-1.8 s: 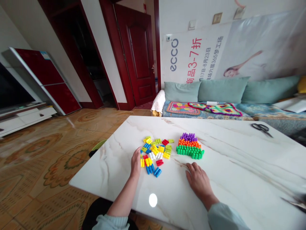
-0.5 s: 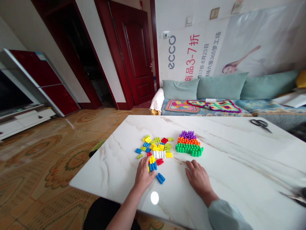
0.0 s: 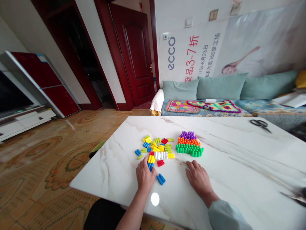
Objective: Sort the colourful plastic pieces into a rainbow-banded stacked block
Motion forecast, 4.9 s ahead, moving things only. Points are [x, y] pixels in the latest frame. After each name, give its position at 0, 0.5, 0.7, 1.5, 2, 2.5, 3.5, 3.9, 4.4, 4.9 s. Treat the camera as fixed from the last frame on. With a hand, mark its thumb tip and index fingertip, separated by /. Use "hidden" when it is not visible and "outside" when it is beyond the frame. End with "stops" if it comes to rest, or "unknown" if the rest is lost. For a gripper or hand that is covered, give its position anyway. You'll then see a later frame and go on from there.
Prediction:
lime green plastic piece: [168, 147] [168, 147] [168, 147] [168, 147] [166, 149] [163, 152] [161, 157] [163, 157] [165, 157] [167, 157]
blue three-peg piece: [151, 166] [146, 165] [146, 161] hidden hidden hidden hidden hidden hidden hidden
blue two-peg piece: [161, 179] [161, 179] [161, 179] [161, 179] [161, 179] [161, 179] [158, 172] stops
yellow three-peg piece: [151, 159] [152, 156] [144, 167] stops
left hand: [151, 166]/[148, 158] [148, 163]/[147, 160] [148, 160]/[147, 157] [168, 151]/[171, 145] [167, 151]/[172, 147] [158, 153]/[162, 150] [156, 162]/[157, 154] [157, 159]/[160, 152] [155, 158]/[159, 152] [167, 160]/[165, 155]

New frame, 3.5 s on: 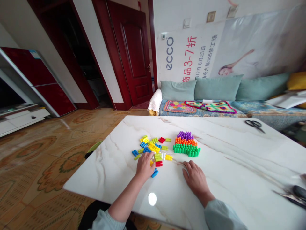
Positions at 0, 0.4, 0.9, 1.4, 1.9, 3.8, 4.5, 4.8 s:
lime green plastic piece: [158, 157] [160, 157] [162, 158] [164, 157] [179, 169] [176, 156] [174, 152] [174, 152]
left hand: [153, 162]/[154, 155] [154, 160]/[157, 152] [152, 159]/[156, 152] [164, 160]/[162, 155] [179, 167]/[179, 172] [173, 181]/[177, 172] [173, 180]/[176, 168] [173, 180]/[177, 171]
right hand: [185, 169]/[184, 165] [185, 169]/[184, 164] [185, 169]/[184, 164] [185, 169]/[184, 165] [181, 174]/[178, 162] [178, 153]/[181, 160] [173, 162]/[172, 157] [179, 168]/[176, 163]

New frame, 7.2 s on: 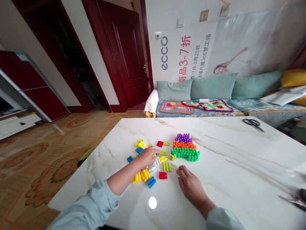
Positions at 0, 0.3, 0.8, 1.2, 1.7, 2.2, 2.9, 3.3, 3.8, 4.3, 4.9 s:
lime green two-peg piece: [166, 144] [166, 144] [166, 144] [166, 144] [166, 144] [169, 144] [166, 153] [163, 156] [161, 171] stops
left hand: [154, 155]/[160, 153] [145, 144]/[144, 137] [150, 150]/[156, 145] [152, 151]/[156, 148] [157, 151]/[161, 148] [168, 145]/[171, 143] [163, 155]/[168, 153] [160, 155]/[166, 154] [158, 162]/[162, 159] [156, 141]/[160, 136] [159, 174]/[164, 164]

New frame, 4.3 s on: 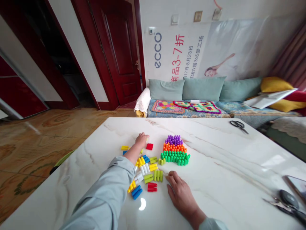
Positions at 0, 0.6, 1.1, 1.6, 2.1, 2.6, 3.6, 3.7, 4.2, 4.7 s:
lime green three-peg piece: [158, 175] [158, 175] [158, 175] [158, 175] [158, 175] [158, 175] [158, 175] [157, 176] [173, 174] [178, 168]
small lime green piece: [145, 139] [145, 139] [145, 139] [156, 154] [170, 171] [171, 166] [168, 163] stops
left hand: [146, 143]/[150, 138] [146, 183]/[152, 171] [145, 193]/[140, 174] stops
right hand: [171, 185]/[165, 179] [171, 185]/[166, 180] [170, 184]/[166, 180] [153, 174]/[151, 166] [170, 172]/[170, 171] [174, 170]/[173, 168] [163, 180]/[158, 171] [162, 182]/[155, 172] [175, 176]/[174, 172] [179, 177]/[178, 176]

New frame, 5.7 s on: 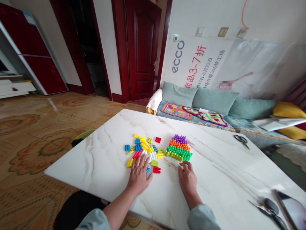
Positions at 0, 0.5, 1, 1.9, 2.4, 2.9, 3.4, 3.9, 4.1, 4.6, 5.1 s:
red plastic piece: [158, 139] [158, 139] [158, 139] [160, 141] [150, 144] [148, 145] stops
blue three-peg piece: [128, 148] [128, 148] [128, 148] [128, 148] hidden hidden hidden [164, 166] [172, 174] [173, 183] [172, 183]
left hand: [150, 172]/[149, 157] [150, 172]/[150, 157] [148, 171]/[150, 161] [156, 143]/[162, 141] [149, 145]/[154, 139] [132, 152]/[136, 149] [137, 151]/[141, 145] [162, 163]/[163, 162] [172, 175]/[173, 171] [133, 151]/[137, 143] [136, 150]/[139, 145]
right hand: [180, 167]/[179, 164] [177, 170]/[176, 165] [176, 174]/[174, 168] [177, 175]/[174, 167] [177, 175]/[174, 168] [177, 174]/[175, 168] [177, 174]/[175, 168] [172, 177]/[175, 165] [173, 176]/[172, 172] [174, 175]/[174, 181] [173, 176]/[173, 177]

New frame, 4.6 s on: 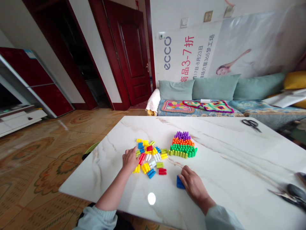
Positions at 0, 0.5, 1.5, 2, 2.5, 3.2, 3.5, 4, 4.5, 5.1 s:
lime green two-peg piece: [160, 165] [160, 165] [160, 165] [161, 164] [171, 161] [171, 161] [171, 161] [171, 161] [171, 161] [177, 170]
blue three-peg piece: [181, 182] [180, 183] [177, 184] [176, 185] [164, 182] [167, 170] stops
blue two-peg piece: hidden hidden [164, 184] [155, 168] stops
lime green plastic piece: hidden hidden [160, 187] [151, 182] [161, 181] [182, 185] [192, 168] [192, 157] stops
lime green plastic piece: hidden hidden [156, 195] [147, 189] [158, 190] [163, 180] [164, 183] stops
left hand: [137, 157]/[139, 148] [140, 155]/[143, 149] [158, 186]/[159, 183] [147, 182]/[148, 181] [158, 181]/[159, 180] [166, 173]/[166, 169] [167, 178]/[168, 173] [168, 177]/[169, 172] [168, 178]/[169, 175] [168, 178]/[169, 177]
right hand: [180, 174]/[182, 180] [179, 175]/[180, 176] [166, 184]/[167, 182] [173, 164]/[174, 162] [169, 184]/[167, 180] [184, 181]/[184, 182] [191, 169]/[192, 168] [194, 160]/[193, 157] [183, 161]/[179, 159] [183, 171]/[178, 169]

